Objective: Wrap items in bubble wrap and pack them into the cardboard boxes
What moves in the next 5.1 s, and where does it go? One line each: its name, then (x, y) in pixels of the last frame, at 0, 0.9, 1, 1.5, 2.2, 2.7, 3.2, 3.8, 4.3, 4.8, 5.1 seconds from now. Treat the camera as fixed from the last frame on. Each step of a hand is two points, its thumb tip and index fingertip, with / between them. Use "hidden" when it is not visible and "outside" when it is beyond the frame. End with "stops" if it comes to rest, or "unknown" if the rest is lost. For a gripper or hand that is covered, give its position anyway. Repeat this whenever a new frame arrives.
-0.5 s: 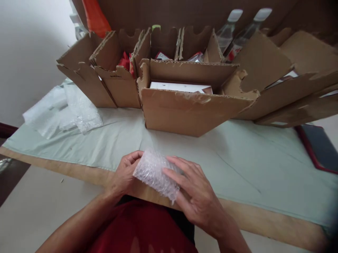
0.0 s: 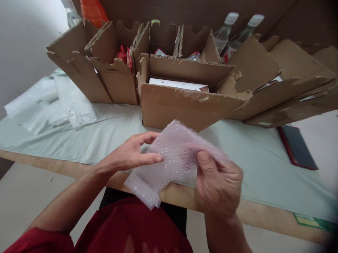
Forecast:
bubble wrap strip: (172, 156) (173, 152) (176, 153) (169, 151) (173, 158) (208, 177) (212, 161) (211, 158) (211, 158) (210, 160) (212, 164)
left hand: (160, 158)/(164, 144) (134, 135)/(134, 123) (139, 139)/(139, 124) (144, 157)/(150, 143) (137, 145)/(136, 146) (199, 212)/(202, 199) (201, 184)/(197, 191) (187, 171)/(187, 175) (202, 193)/(213, 191) (200, 175)/(204, 172) (204, 187)/(210, 185)
right hand: (199, 151)/(193, 145) (227, 169)/(232, 165) (233, 169)/(240, 161) (184, 161)/(187, 145) (225, 156)/(224, 157) (232, 137)/(229, 123) (225, 192)/(229, 178) (230, 186)/(240, 175) (225, 196)/(213, 186) (224, 197)/(220, 188) (228, 196)/(222, 186)

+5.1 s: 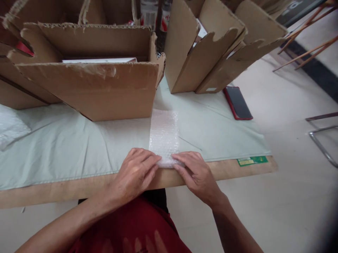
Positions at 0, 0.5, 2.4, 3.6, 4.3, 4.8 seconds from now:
bubble wrap strip: (164, 139) (164, 143) hidden (140, 60) (153, 110) (151, 117)
cardboard box holding a white carton: (98, 77) (98, 77) (98, 77) (98, 77) (96, 128) (68, 137)
left hand: (155, 163)/(161, 159) (158, 165)/(162, 156) (109, 156)/(119, 128) (108, 149)/(116, 143) (78, 157)/(69, 138) (68, 153)/(60, 133)

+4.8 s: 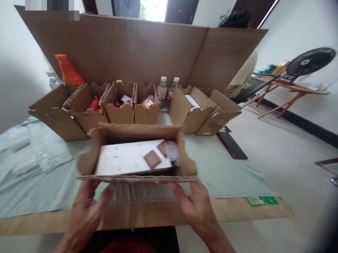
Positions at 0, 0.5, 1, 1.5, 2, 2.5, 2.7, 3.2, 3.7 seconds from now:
bubble wrap strip: (172, 153) (213, 147) (211, 152) hidden hidden hidden hidden hidden hidden
cardboard box holding a white carton: (137, 160) (189, 152) (194, 144) (183, 130) (165, 95) stops
cardboard box holding a red and clear snack bag: (146, 105) (146, 105) (146, 105) (146, 105) (146, 105) (146, 105) (147, 105) (165, 145) (183, 156)
left hand: (116, 173)/(110, 159) (162, 168)/(156, 146) (180, 162)/(169, 142) (172, 155)/(166, 139) (157, 146)/(155, 136) (159, 148)/(156, 136) (157, 148)/(155, 136) (126, 168)/(122, 161) (149, 172)/(146, 159)
right hand: (175, 172)/(176, 155) (210, 166)/(212, 155) (204, 166)/(208, 156) (188, 152)/(189, 153) (171, 142)/(167, 139) (163, 125)/(161, 117) (150, 114)/(147, 103) (188, 166)/(180, 165) (198, 180)/(197, 176)

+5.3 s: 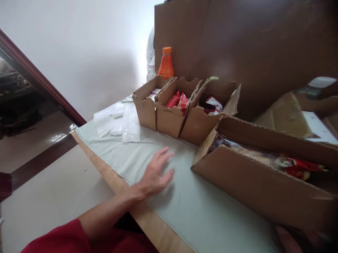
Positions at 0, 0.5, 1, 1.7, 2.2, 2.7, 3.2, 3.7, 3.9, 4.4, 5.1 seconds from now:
bubble wrap strip: (131, 124) (131, 124) (136, 148) (196, 229) (199, 220) (200, 216) (192, 215) (160, 188) (162, 184) (164, 182) (165, 178)
left hand: (171, 170)/(173, 153) (126, 113)/(123, 113) (115, 160)/(119, 158) (173, 218)/(169, 210) (174, 203)/(182, 195) (172, 230)/(185, 205) (166, 189)/(165, 189) (147, 195)/(148, 174) (146, 195)/(150, 182) (138, 196)/(144, 189) (149, 189)/(154, 176)

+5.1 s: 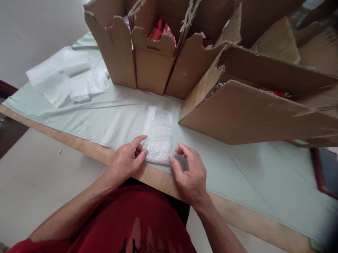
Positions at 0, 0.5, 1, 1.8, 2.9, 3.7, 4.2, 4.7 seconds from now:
cardboard box holding a red and clear snack bag: (259, 102) (259, 102) (259, 102) (259, 102) (259, 102) (259, 102) (259, 102) (257, 111)
bubble wrap strip: (158, 136) (159, 132) (158, 132) (163, 126) (161, 133) (175, 167) (200, 175) outside
left hand: (144, 149)/(147, 137) (144, 145)/(147, 135) (147, 134)/(154, 128) (151, 136)/(156, 131) (152, 128)/(155, 125) (175, 165)/(173, 133) (191, 181)/(204, 165) (237, 109)/(249, 111)
right hand: (173, 157)/(175, 144) (157, 162)/(153, 155) (160, 160)/(149, 154) (156, 149)/(155, 144) (163, 144)/(157, 140) (178, 166)/(178, 149) (216, 182)/(210, 172) unknown

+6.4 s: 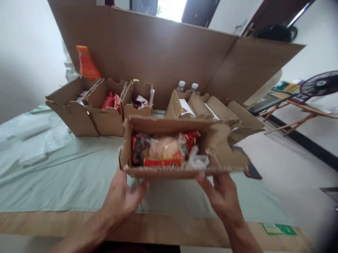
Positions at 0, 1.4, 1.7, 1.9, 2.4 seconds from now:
cardboard box holding a red and clear snack bag: (177, 149) (184, 148) (179, 146) (179, 145) (167, 128)
bubble wrap strip: (196, 160) hidden hidden hidden (161, 134)
left hand: (139, 172)/(132, 156) (152, 167)/(146, 143) (160, 177)/(157, 149) (168, 183)/(158, 149) (149, 156)/(148, 143)

